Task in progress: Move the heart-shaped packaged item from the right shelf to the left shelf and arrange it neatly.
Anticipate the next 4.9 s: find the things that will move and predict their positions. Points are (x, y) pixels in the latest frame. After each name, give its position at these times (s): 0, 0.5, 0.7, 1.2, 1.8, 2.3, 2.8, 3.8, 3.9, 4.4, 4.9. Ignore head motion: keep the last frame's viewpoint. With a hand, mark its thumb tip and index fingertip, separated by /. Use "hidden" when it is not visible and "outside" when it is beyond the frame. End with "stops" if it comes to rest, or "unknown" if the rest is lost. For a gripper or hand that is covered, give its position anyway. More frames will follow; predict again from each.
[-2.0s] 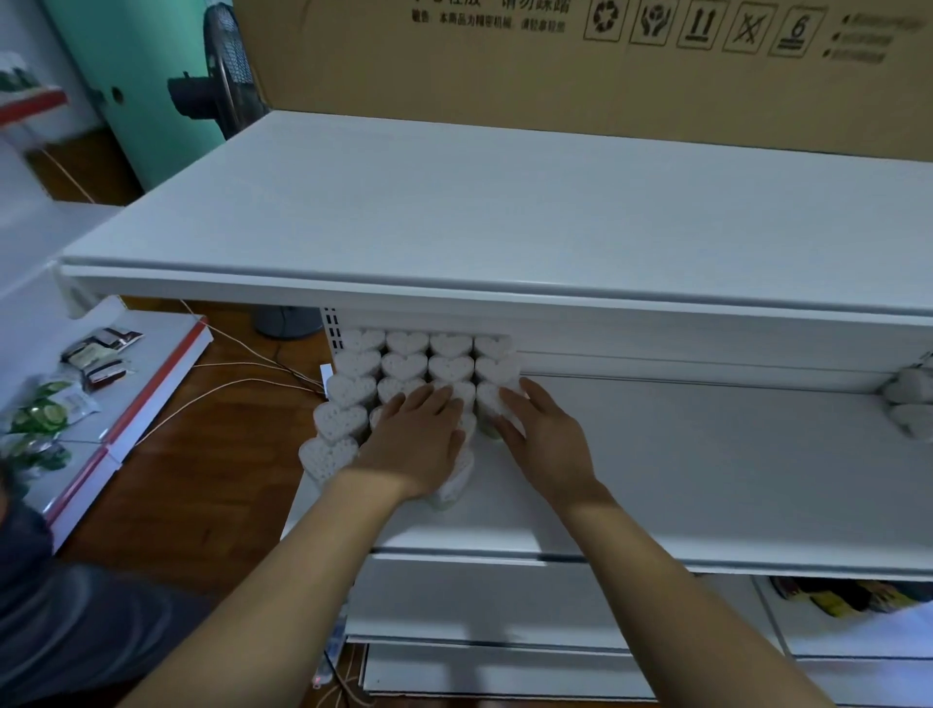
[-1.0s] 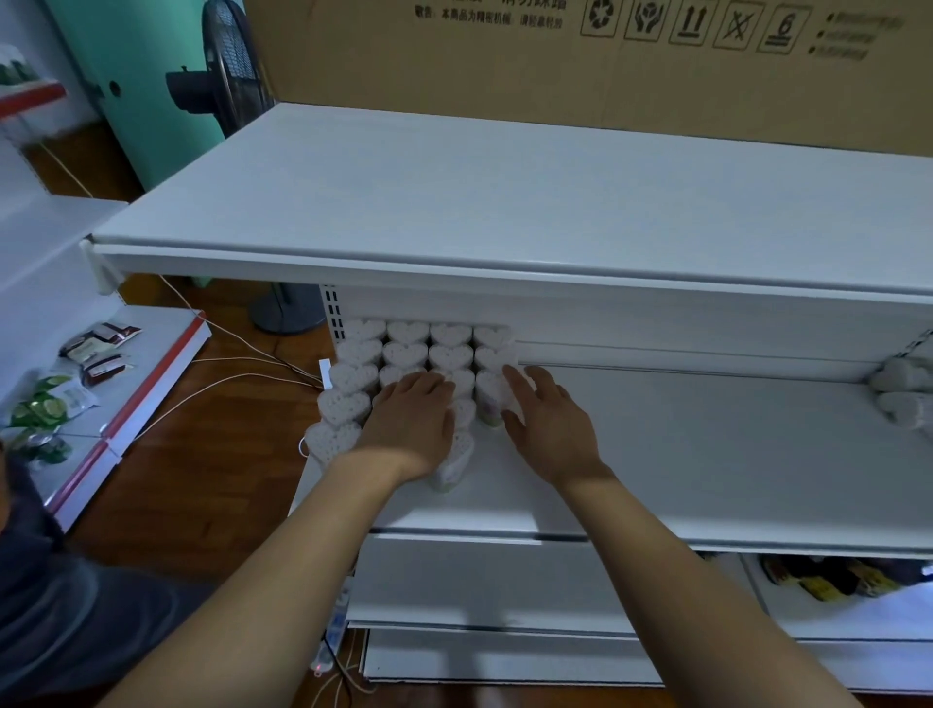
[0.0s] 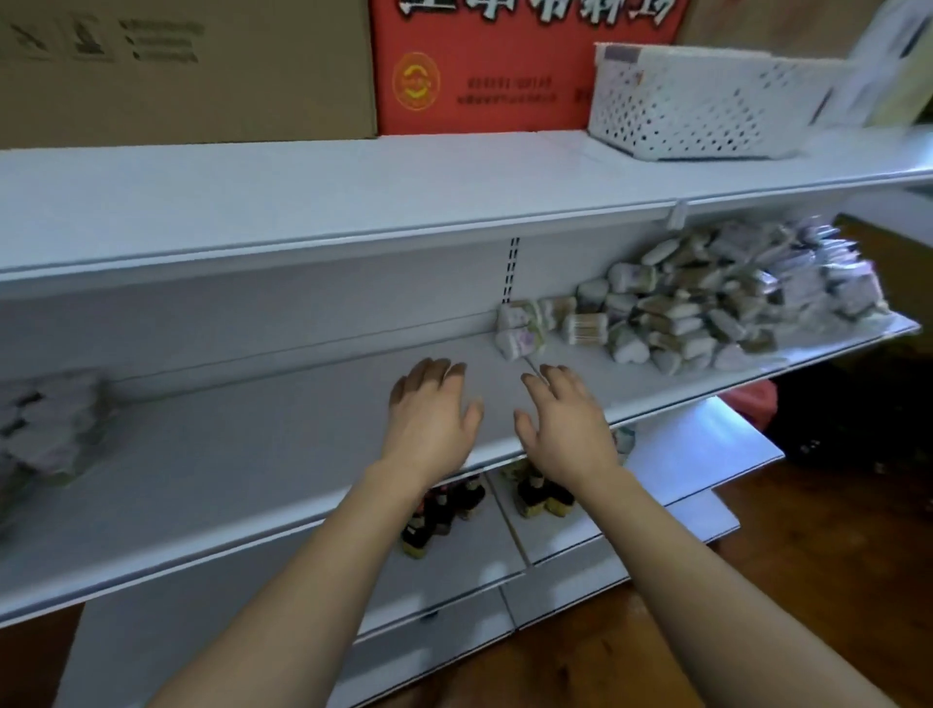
heart-shaped cotton swab box: (519, 342) (519, 342) (512, 347) (519, 352) (479, 376) (429, 394) (252, 480) outside outside outside (7, 493)
heart-shaped cotton swab box: (519, 314) (519, 314) (519, 314) (519, 314) (515, 330) (482, 361) (307, 453) outside outside outside outside
left hand: (474, 398)/(458, 364) (522, 360)/(506, 342) (521, 360)/(501, 346) (536, 334)/(528, 346) (480, 355)/(466, 346) (434, 378)/(411, 360) (266, 460)/(218, 439) outside outside outside outside
right hand: (523, 417)/(534, 385) (539, 359)/(541, 319) (532, 364)/(527, 331) (547, 352)/(532, 351) (528, 336)/(509, 323) (485, 345)/(474, 329) (298, 467)/(298, 424) (66, 493)/(60, 471) (81, 491)/(59, 469) (22, 468)/(20, 419) outside

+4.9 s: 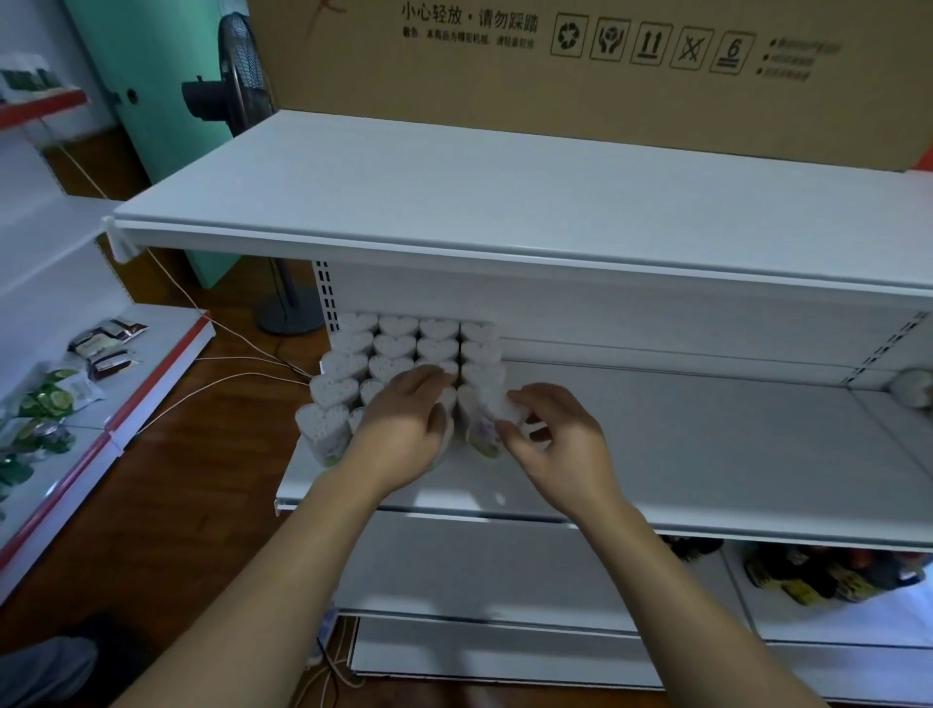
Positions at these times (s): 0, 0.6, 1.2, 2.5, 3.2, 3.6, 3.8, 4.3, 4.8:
heart-shaped cotton swab box: (493, 419) (475, 439) hidden hidden hidden hidden hidden hidden hidden
heart-shaped cotton swab box: outside outside outside outside outside outside outside (888, 429) outside
heart-shaped cotton swab box: (925, 387) (925, 387) (925, 387) (925, 387) (925, 387) (925, 387) (920, 388) (893, 397) outside
left hand: (441, 406)/(445, 379) (429, 446)/(434, 429) (473, 419)/(467, 401) outside outside outside outside/(910, 406) outside/(873, 418) outside
right hand: (502, 424)/(508, 396) (477, 453)/(485, 433) (512, 451)/(532, 418) outside outside outside outside (925, 416)/(926, 391) outside

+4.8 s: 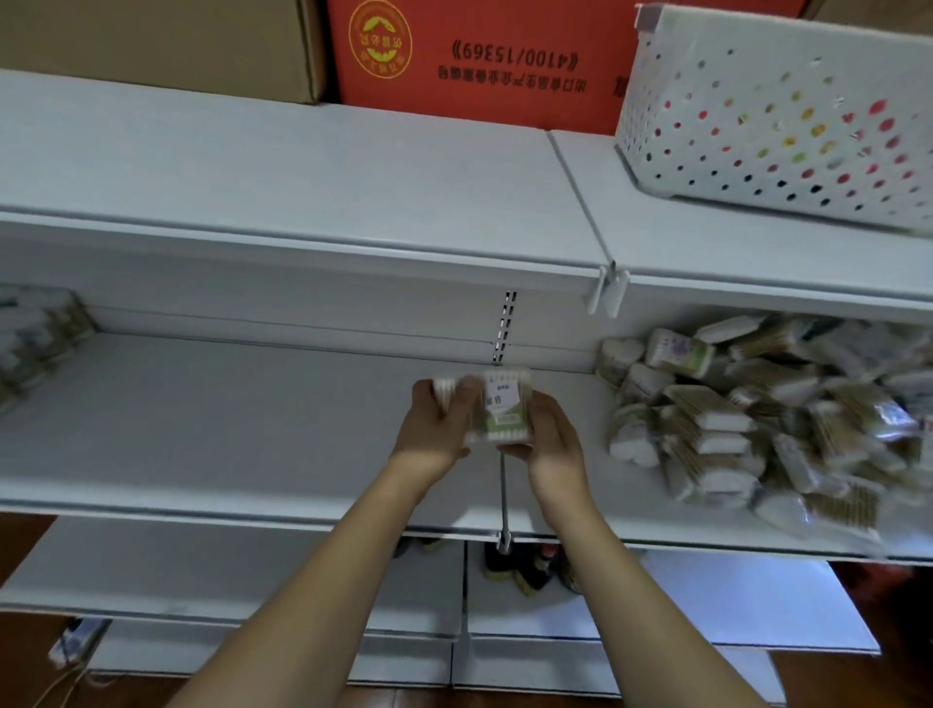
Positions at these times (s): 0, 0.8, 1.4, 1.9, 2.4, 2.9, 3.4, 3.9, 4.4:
heart-shaped cotton swab box: (458, 404) (248, 460) outside outside outside outside (29, 336) (79, 340) (72, 333)
heart-shaped cotton swab box: (504, 406) (298, 434) (107, 382) (97, 340) (91, 319) (29, 297) stops
left hand: (467, 375)/(455, 390) (210, 414)/(247, 413) outside outside outside outside outside outside outside
right hand: (534, 404)/(507, 396) (292, 440)/(314, 367) (67, 390)/(99, 355) (98, 378)/(99, 331) (102, 352)/(108, 297) outside (10, 333)/(29, 303) (60, 354)/(89, 326) (55, 350)/(83, 309)

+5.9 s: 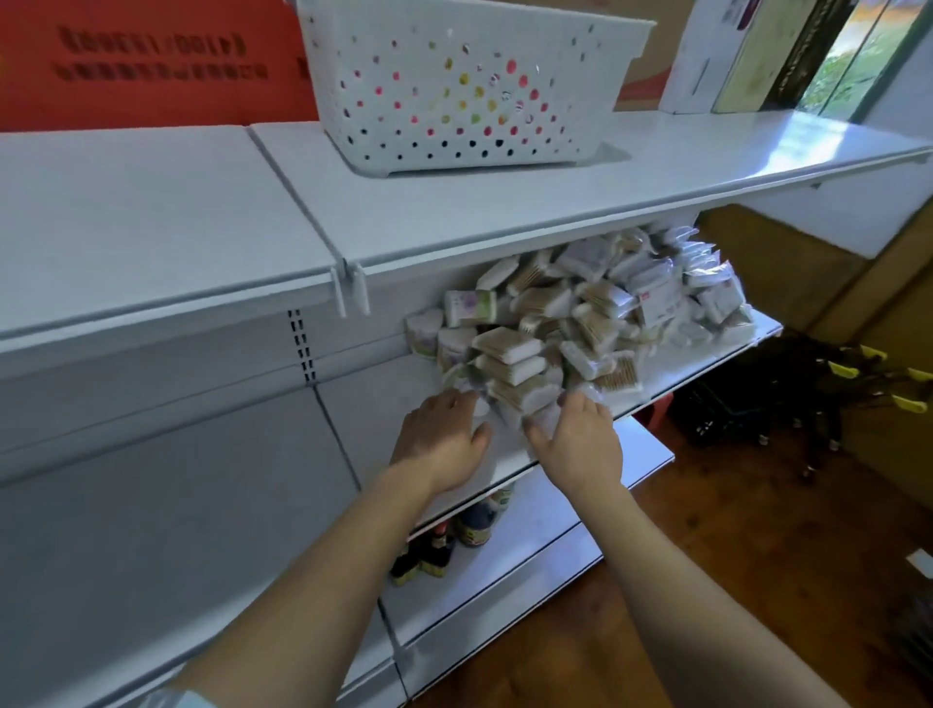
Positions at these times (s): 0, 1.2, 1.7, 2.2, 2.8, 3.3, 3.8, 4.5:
heart-shaped cotton swab box: (468, 394) (422, 420) (389, 454) (213, 503) outside outside outside outside
heart-shaped cotton swab box: (545, 420) (497, 435) (452, 420) (291, 452) outside outside outside outside
left hand: (485, 422)/(472, 392) (434, 427)/(403, 414) (395, 450)/(357, 422) (217, 499)/(149, 475) outside outside outside outside
right hand: (530, 415)/(565, 405) (482, 457)/(491, 422) (447, 427)/(455, 417) (287, 473)/(274, 439) outside outside outside outside

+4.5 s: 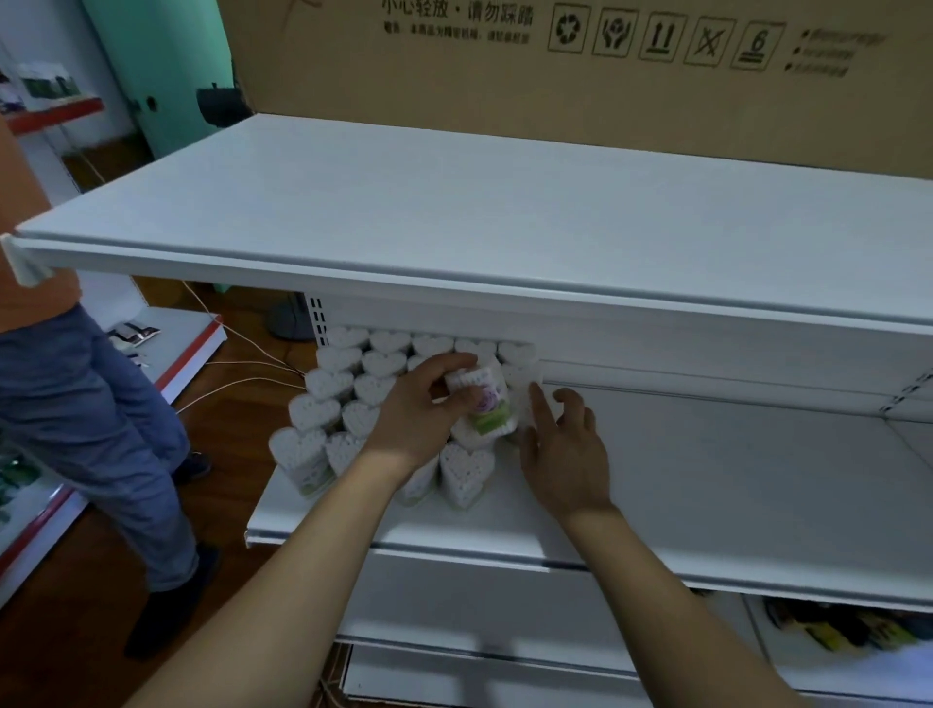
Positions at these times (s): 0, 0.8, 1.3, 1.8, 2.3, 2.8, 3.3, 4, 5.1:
heart-shaped cotton swab box: (483, 400) (536, 452) (516, 438) hidden hidden hidden hidden hidden hidden
left hand: (477, 386)/(477, 356) (486, 429)/(492, 401) (486, 429)/(491, 412) (567, 421)/(557, 392) outside outside outside outside outside
right hand: (529, 430)/(538, 394) (529, 472)/(542, 428) (515, 477)/(530, 427) (600, 476)/(618, 435) outside outside outside outside outside

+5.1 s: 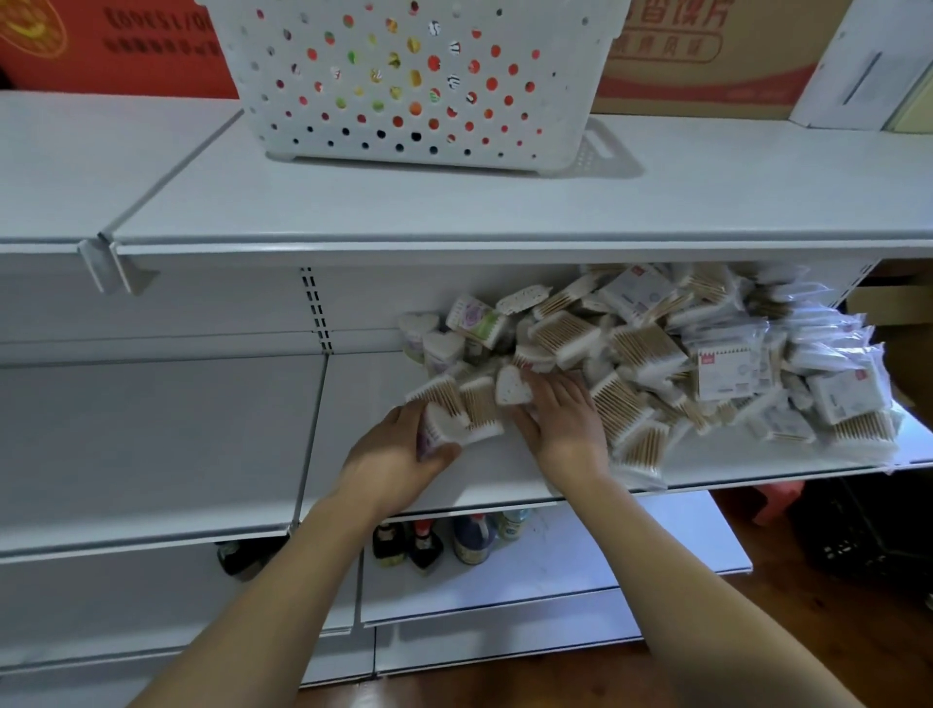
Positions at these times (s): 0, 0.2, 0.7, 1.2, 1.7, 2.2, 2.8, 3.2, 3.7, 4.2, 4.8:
heart-shaped cotton swab box: (439, 429) (442, 426) (401, 409) (117, 504) outside outside outside outside outside outside outside
heart-shaped cotton swab box: (515, 387) (527, 377) (458, 400) (216, 453) outside outside outside outside hidden hidden outside
left hand: (456, 439)/(429, 399) (457, 441)/(427, 401) (418, 406)/(390, 374) (86, 461)/(100, 420) outside outside outside outside outside outside outside
right hand: (514, 401)/(528, 375) (526, 389)/(541, 362) (465, 393)/(468, 372) (201, 480)/(197, 417) outside outside outside outside outside outside outside

